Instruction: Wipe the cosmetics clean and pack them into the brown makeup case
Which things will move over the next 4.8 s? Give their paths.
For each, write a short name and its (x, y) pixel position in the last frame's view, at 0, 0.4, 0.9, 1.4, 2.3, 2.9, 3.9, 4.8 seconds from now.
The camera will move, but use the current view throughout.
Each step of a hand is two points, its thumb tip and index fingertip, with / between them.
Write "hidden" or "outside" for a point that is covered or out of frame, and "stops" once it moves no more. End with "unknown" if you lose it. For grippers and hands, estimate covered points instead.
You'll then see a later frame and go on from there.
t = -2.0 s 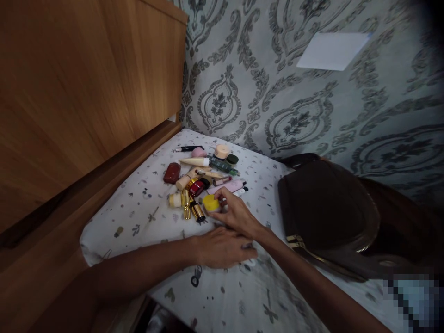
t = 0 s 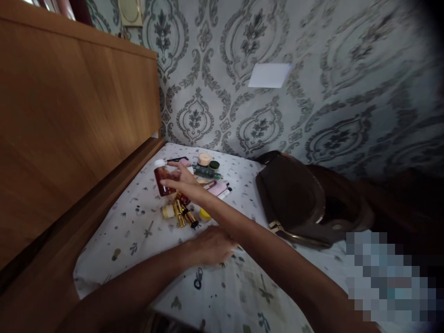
amber bottle with white cap: (164, 179) (257, 223) (259, 244) (270, 224) (273, 226) (279, 231) (272, 240) (288, 238)
white wipe: (234, 252) (223, 226) (253, 228) (271, 244) (274, 244) (277, 253) (278, 250) (256, 260)
left hand: (234, 249)/(244, 246) (236, 224)/(236, 218) (260, 234)/(262, 216) (274, 270)/(300, 266) (279, 272)/(305, 256) (281, 283)/(311, 276) (273, 265)/(293, 242) (273, 248)/(263, 238)
right hand: (160, 182)/(165, 164) (263, 213)/(249, 210) (255, 224)/(252, 224) (267, 221)/(263, 225) (267, 225)/(268, 229) (277, 221)/(265, 226) (265, 225)/(267, 225) (284, 230)/(283, 219)

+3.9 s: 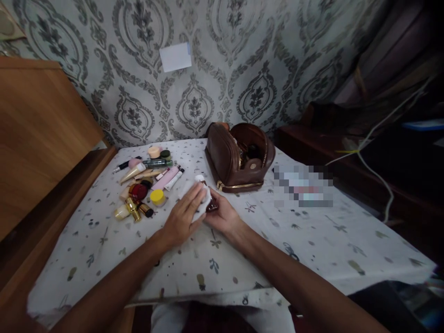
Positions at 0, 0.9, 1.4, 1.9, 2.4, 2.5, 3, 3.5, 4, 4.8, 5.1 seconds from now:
amber bottle with white cap: (207, 196) (205, 188) (201, 191) (194, 203) (200, 193) (199, 192) (207, 201) (286, 150) (262, 145) (256, 161) (254, 159)
white wipe: (201, 201) (192, 217) (184, 212) (183, 205) (188, 204) (188, 205) (190, 208) (244, 177) (254, 194) (254, 198) (254, 199)
left hand: (204, 214)/(206, 189) (199, 201)/(200, 198) (192, 195)/(191, 195) (186, 197)/(195, 189) (195, 200)/(195, 190) (197, 203)/(196, 189) (200, 193)/(203, 197) (253, 164)/(255, 165) (255, 191)/(253, 172) (254, 195)/(250, 173) (253, 195)/(249, 174)
right hand: (205, 187)/(203, 186) (204, 183)/(207, 176) (195, 196)/(197, 180) (189, 209)/(185, 203) (196, 193)/(194, 186) (196, 194)/(194, 187) (213, 192)/(202, 176) (305, 123)/(292, 124) (263, 132)/(267, 133) (249, 159)/(255, 157) (252, 158)/(254, 154)

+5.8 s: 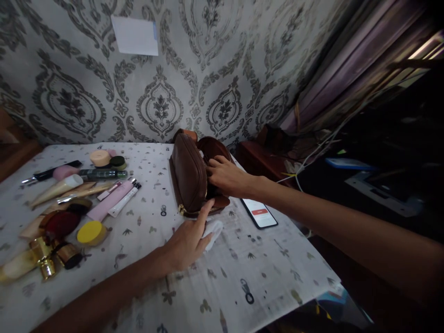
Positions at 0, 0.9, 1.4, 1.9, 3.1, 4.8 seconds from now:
white wipe: (213, 233) (217, 169) (219, 177) (223, 173) (198, 164) (221, 177)
left hand: (212, 230)/(212, 200) (217, 174)/(217, 166) (217, 182)/(223, 179) (225, 178)/(219, 174) (207, 192)/(203, 197) (207, 188)/(207, 192)
right hand: (213, 185)/(213, 184) (226, 180)/(234, 168) (226, 188)/(229, 176) (223, 190)/(227, 178) (222, 191)/(223, 177) (230, 188)/(228, 177)

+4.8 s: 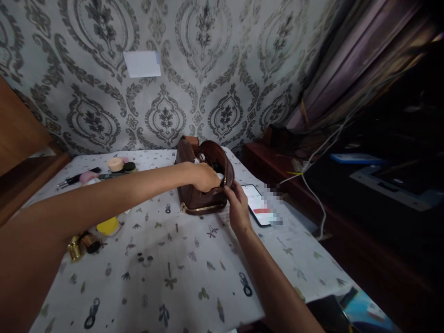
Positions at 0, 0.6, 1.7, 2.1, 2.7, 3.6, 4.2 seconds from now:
small jar with yellow lid: (108, 226) (108, 226) (108, 224) (109, 224) (111, 224) (112, 215) (110, 225)
white wipe: (218, 177) (187, 196) hidden hidden hidden (108, 214) hidden
left hand: (206, 186)/(206, 191) (193, 193)/(202, 192) (83, 210)/(105, 204) (109, 216)/(120, 209) (105, 212)/(117, 205) (110, 215)/(113, 202) (87, 209)/(96, 218)
right hand: (226, 185)/(225, 176) (231, 186)/(237, 175) (104, 234)/(108, 221) (110, 231)/(110, 226) (101, 233)/(107, 219) (110, 217)/(120, 210) (105, 233)/(112, 217)

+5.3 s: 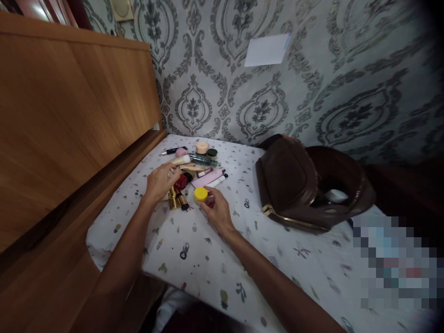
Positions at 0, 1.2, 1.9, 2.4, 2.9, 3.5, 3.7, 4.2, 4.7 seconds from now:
white wipe: hidden (174, 187) hidden hidden hidden (179, 192) (180, 194) (183, 195) (205, 217)
dark dropper bottle with gold cap: (182, 202) (182, 202) (182, 202) (182, 202) (182, 202) (184, 208) (184, 210) (185, 217) (219, 225)
red jar with gold lid: (181, 182) (188, 188) stops
pale yellow cream container: hidden hidden hidden hidden hidden hidden hidden (160, 217) (150, 220)
left hand: (179, 171)/(177, 170) (184, 195)/(182, 189) (189, 204)/(178, 194) (186, 200)/(180, 191) (185, 196)/(185, 189) (187, 202)/(181, 194) (189, 205)/(181, 197) (193, 202)/(190, 196) (222, 190)/(224, 199)
right hand: (199, 201)/(202, 187) (200, 202)/(203, 188) (200, 201)/(203, 188) (199, 202)/(203, 188) (200, 202)/(203, 188) (200, 201)/(203, 188) (200, 201)/(203, 188) (192, 211)/(191, 199) (211, 217)/(209, 213)

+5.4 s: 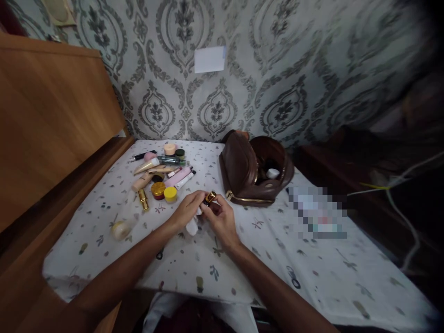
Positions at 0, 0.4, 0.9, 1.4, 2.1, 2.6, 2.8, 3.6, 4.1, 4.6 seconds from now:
white wipe: (193, 223) (192, 221) (187, 215) (192, 211) (187, 215) (202, 205) (185, 219) (186, 217) (189, 212) (198, 217)
dark dropper bottle with gold cap: (210, 199) (211, 201) (198, 202) (201, 196) (199, 199) (205, 213) (200, 202) (200, 202) (202, 197) (212, 192)
left hand: (207, 192)/(212, 199) (204, 189)/(200, 202) (193, 180)/(199, 198) (191, 184)/(192, 183) (192, 183)/(194, 193) (206, 197)/(208, 197) (199, 189)/(199, 199) (197, 187)/(199, 193) (193, 179)/(199, 190) (203, 186)/(208, 204)
right hand: (201, 203)/(204, 201) (210, 199)/(209, 193) (207, 198)/(208, 201) (208, 198)/(208, 195) (202, 203)/(203, 195) (199, 211)/(199, 211) (201, 205)/(204, 200) (204, 200)/(205, 202) (211, 196)/(211, 200) (217, 198)/(216, 195)

